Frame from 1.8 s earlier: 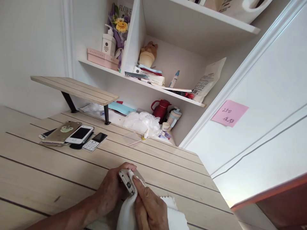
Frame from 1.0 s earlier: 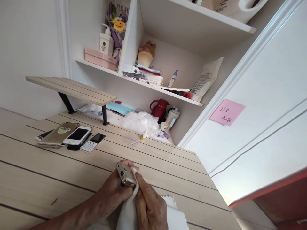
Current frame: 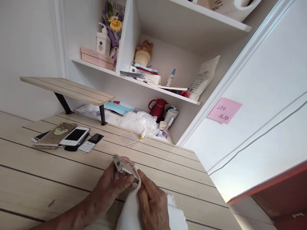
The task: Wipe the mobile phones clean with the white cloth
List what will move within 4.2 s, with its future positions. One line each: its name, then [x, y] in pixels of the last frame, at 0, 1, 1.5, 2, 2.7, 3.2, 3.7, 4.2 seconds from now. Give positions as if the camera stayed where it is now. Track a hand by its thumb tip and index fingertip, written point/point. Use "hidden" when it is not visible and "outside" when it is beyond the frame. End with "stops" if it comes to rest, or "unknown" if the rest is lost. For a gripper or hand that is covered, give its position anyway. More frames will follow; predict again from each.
gold smartphone: [125, 169] [118, 173] [119, 175] [118, 174] [115, 173] [116, 172] [118, 172] [121, 180]
white cloth: [140, 208] [137, 210] [134, 208] [130, 211] [135, 210] stops
left hand: [132, 175]/[128, 162] [111, 151]/[127, 159] [115, 151]/[131, 162] [116, 154]/[129, 162] [108, 156]/[122, 170] unknown
right hand: [142, 186]/[137, 171] [123, 205]/[116, 185] [123, 205]/[117, 188] [126, 202]/[121, 188] [123, 204]/[120, 186] [124, 202]/[121, 184] [125, 203]/[120, 186] [125, 206]/[117, 192]

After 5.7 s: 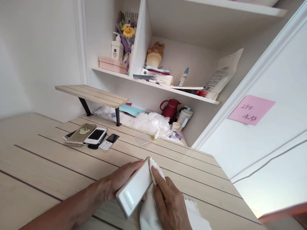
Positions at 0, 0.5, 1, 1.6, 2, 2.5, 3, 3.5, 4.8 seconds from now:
gold smartphone: [136, 188] [137, 188] [134, 189] [134, 190] [135, 190] [138, 192] [138, 200] [139, 201] [140, 196]
left hand: [144, 159]/[151, 180] [143, 156]/[153, 182] [144, 159]/[153, 183] [146, 159]/[155, 182] [146, 160]/[155, 179] [147, 163]/[154, 179] [153, 174]/[143, 199] [154, 175]/[143, 195] [154, 175]/[144, 192]
right hand: [157, 188]/[152, 168] [156, 188]/[153, 168] [156, 190]/[153, 171] [157, 188]/[153, 171] [158, 188]/[155, 170] [162, 183]/[161, 168] [162, 180]/[159, 168] stops

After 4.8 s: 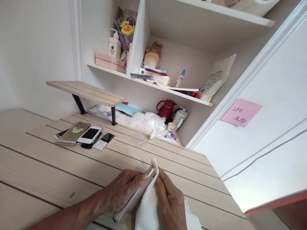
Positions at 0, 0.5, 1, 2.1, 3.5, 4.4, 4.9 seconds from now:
gold smartphone: [135, 197] [135, 200] [134, 198] [134, 204] [135, 200] [136, 194] [137, 195]
left hand: [149, 175]/[138, 192] [151, 178]/[139, 195] [150, 175]/[137, 191] [152, 178]/[140, 197] [150, 174]/[139, 194] [148, 172]/[145, 190] [149, 174]/[149, 192]
right hand: [157, 178]/[154, 169] [159, 181]/[156, 166] [157, 178]/[153, 168] [157, 180]/[154, 168] [156, 179]/[152, 169] [158, 176]/[151, 173] [158, 176]/[153, 180]

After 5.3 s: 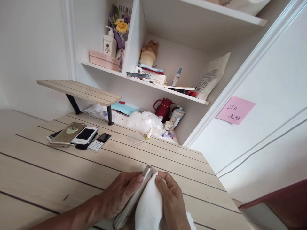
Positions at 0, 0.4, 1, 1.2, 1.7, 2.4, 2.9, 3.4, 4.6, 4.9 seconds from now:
gold smartphone: [133, 199] [133, 200] [134, 195] [134, 195] [136, 196] [130, 187] [131, 190] [132, 197] [132, 190] [130, 178]
white cloth: [152, 206] [153, 204] [151, 205] [151, 204] [150, 204] [148, 199] [149, 202] [151, 199] [146, 203] [146, 204]
left hand: [145, 175]/[141, 194] [145, 177]/[142, 198] [143, 172]/[152, 190] [143, 174]/[152, 191] [142, 171]/[147, 191] [138, 166]/[139, 182] [138, 170]/[135, 185] [143, 174]/[142, 189] [139, 166]/[140, 185] [133, 159]/[135, 172]
right hand: [156, 175]/[152, 179] [159, 173]/[154, 178] [159, 173]/[154, 179] [158, 174]/[153, 179] [156, 176]/[154, 179] [143, 190]/[138, 182] [137, 195]/[132, 186] [147, 190]/[142, 176] [133, 202]/[127, 188] [136, 198]/[132, 183]

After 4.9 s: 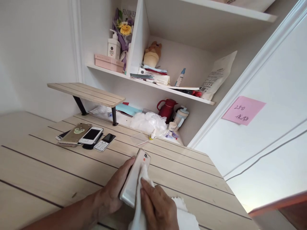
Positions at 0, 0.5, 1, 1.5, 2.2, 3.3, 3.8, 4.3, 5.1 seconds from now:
gold smartphone: [135, 178] [134, 175] [133, 173] [131, 170] hidden [146, 181] [152, 181] [151, 181] [148, 182]
white cloth: [151, 204] [148, 206] [147, 207] [151, 205] [154, 203] [165, 189] [169, 194] [168, 195] [165, 197]
right hand: [141, 198]/[137, 183] [135, 201]/[132, 184] [136, 199]/[133, 182] [140, 197]/[137, 180] [143, 195]/[140, 179] [162, 180]/[162, 164] [166, 178]/[164, 163] [163, 177]/[161, 162] [163, 173]/[158, 160]

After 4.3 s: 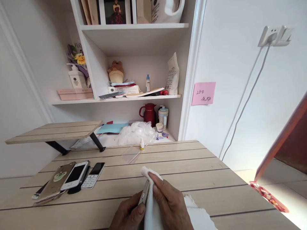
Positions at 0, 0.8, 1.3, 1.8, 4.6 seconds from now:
gold smartphone: [142, 201] [141, 203] [139, 204] [137, 204] [134, 221]
white cloth: [163, 208] [163, 210] [163, 213] [157, 218] [155, 214]
right hand: [154, 189]/[148, 175] [154, 185]/[148, 173] [151, 183]/[143, 186] [150, 190]/[146, 193] [142, 199]/[144, 197]

